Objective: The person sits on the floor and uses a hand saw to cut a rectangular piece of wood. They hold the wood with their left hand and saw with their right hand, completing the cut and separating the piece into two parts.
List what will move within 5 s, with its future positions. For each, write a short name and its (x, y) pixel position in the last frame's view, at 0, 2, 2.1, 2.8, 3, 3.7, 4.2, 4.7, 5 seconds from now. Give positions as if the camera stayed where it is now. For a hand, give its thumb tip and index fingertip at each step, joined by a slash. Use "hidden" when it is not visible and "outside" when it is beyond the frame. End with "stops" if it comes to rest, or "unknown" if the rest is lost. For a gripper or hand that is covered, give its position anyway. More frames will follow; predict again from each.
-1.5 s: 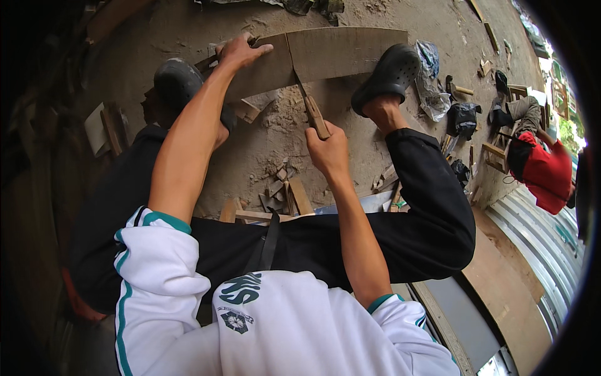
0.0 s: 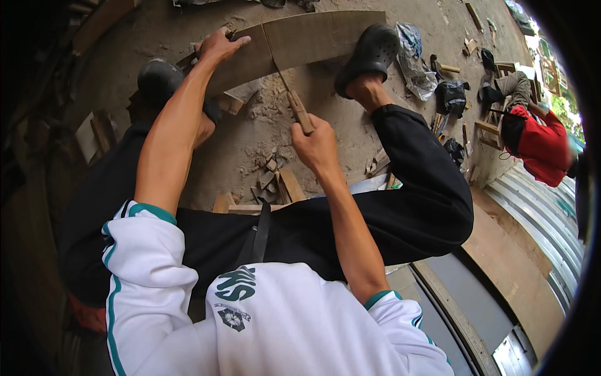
hand saw with wooden handle: (293, 97) (308, 120) (301, 106) (288, 104) (284, 78) (282, 72) (304, 114) (284, 80) (288, 80)
long rectangular wooden board: (270, 49) (268, 49) (268, 47) (258, 48) (261, 47) (258, 48) (263, 49) (264, 50) (269, 51)
right hand: (299, 131)/(303, 135) (307, 146)/(314, 152) (305, 144)/(312, 150) (287, 135)/(293, 136) (282, 112)/(287, 112) (279, 103)/(286, 110) (304, 151)/(309, 155) (288, 114)/(293, 116) (290, 104)/(296, 113)

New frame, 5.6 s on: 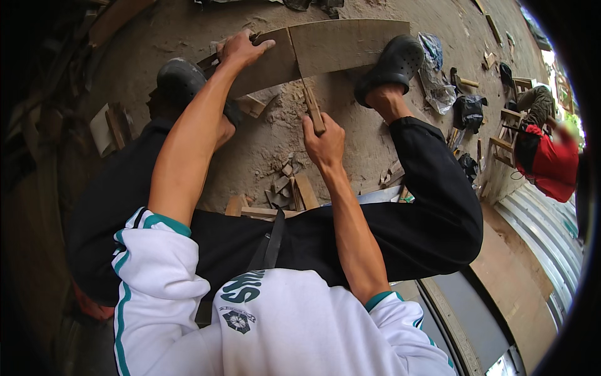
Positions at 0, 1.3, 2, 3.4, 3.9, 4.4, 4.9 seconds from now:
hand saw with wooden handle: (308, 92) (312, 85) (308, 83) (317, 91) (352, 128) (429, 100) (405, 92)
long rectangular wooden board: (292, 54) (303, 56) (282, 60) (298, 64) (292, 69) (301, 44) (292, 41)
left hand: (274, 44)/(248, 32) (274, 50)/(248, 29) (281, 52)/(253, 36) (289, 42)/(256, 49) (275, 44)/(246, 48) (256, 17)/(231, 39) (258, 23)/(235, 45)
right hand: (305, 117)/(313, 125) (311, 108)/(314, 116) (314, 108)/(317, 114) (319, 119)/(322, 127) (359, 170)/(358, 171) (405, 147)/(404, 158) (382, 138)/(383, 150)

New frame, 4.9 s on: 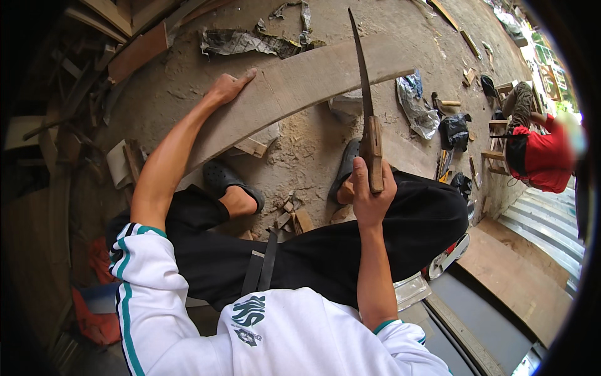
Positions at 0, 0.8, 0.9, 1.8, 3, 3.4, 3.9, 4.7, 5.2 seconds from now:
hand saw with wooden handle: (372, 119) (338, 127) (339, 127) (335, 133) (312, 177) (305, 173) (304, 159) (298, 145) (296, 145)
long rectangular wooden board: (279, 90) (274, 111) (273, 112) (279, 89) (272, 106) (273, 106) (272, 103) stops
small wooden block: (252, 147) hidden hidden (221, 77) (228, 92) stops
left hand: (256, 75)/(239, 95) (256, 100)/(237, 105) (238, 99)/(219, 105) (227, 76)/(213, 73) (277, 137)/(269, 96) (280, 136)/(270, 96) (275, 138)/(271, 96) stops
right hand: (357, 160)/(361, 171) (332, 157)/(336, 170) (331, 158)/(335, 170) (328, 163)/(334, 175) (313, 209)/(323, 221) (303, 200)/(312, 210) (306, 189)/(313, 198) (299, 169)/(306, 180) (298, 169)/(304, 176)

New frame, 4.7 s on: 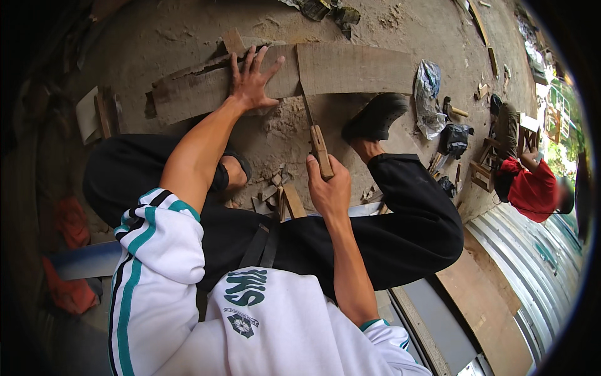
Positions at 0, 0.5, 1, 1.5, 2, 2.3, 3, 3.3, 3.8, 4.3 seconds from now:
hand saw with wooden handle: (315, 129) (312, 128) (318, 137) (327, 161) (317, 125) (326, 159) (334, 171) (330, 175) (324, 145) (325, 152)
long rectangular wooden board: (294, 71) (297, 70) (297, 70) (299, 73) (299, 67) (302, 65) (305, 71) (306, 74) (301, 70) (300, 70)
right hand: (311, 158)/(315, 170) (310, 157)/(314, 164) (315, 169)/(318, 178) (323, 199)/(325, 199) (314, 162)/(317, 168) (322, 199)/(326, 201) (334, 204)/(336, 207) (328, 204)/(330, 207) (325, 182)/(326, 185) (324, 191)/(325, 193)

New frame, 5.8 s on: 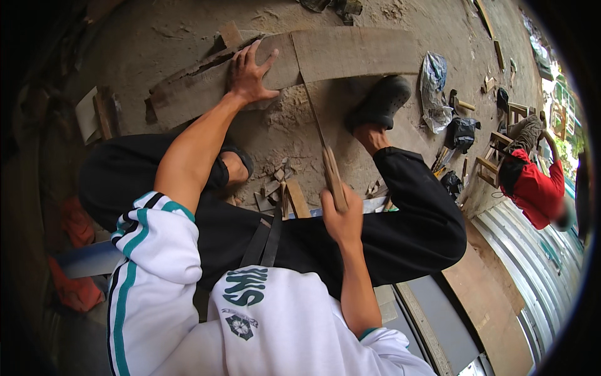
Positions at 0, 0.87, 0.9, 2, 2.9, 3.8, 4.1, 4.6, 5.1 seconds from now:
hand saw with wooden handle: (327, 149) (315, 117) (315, 114) (321, 126) (317, 109) (309, 94) (311, 93) (310, 94) (327, 130)
right hand: (325, 183)/(325, 186) (315, 156)/(314, 155) (318, 165)/(318, 166) (322, 163)/(326, 171) (319, 143)/(323, 152) (308, 118)/(310, 127) (308, 116)/(310, 123) (310, 126)/(313, 135) (331, 177)/(331, 180)

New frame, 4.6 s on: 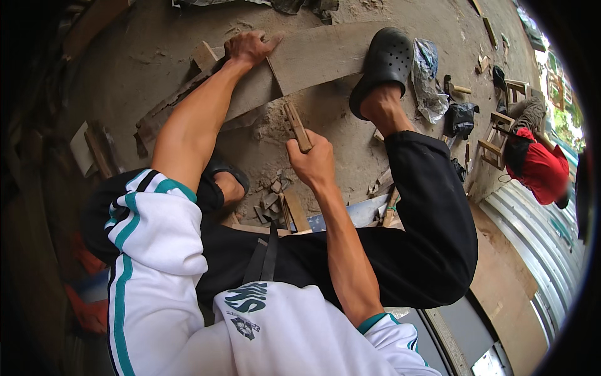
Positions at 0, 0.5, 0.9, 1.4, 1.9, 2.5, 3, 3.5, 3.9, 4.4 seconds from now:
hand saw with wooden handle: (289, 106) (310, 143) (310, 152) (306, 144) (309, 151) (300, 149) (296, 132) (298, 135) (315, 156) (309, 162)
right hand: (293, 140)/(298, 149) (320, 193)/(321, 194) (322, 201)/(323, 201) (317, 194)/(318, 196) (322, 203)/(322, 200) (306, 198)/(311, 196) (296, 180)/(303, 177) (301, 178)/(306, 178) (321, 202)/(324, 201) (314, 207)/(315, 203)

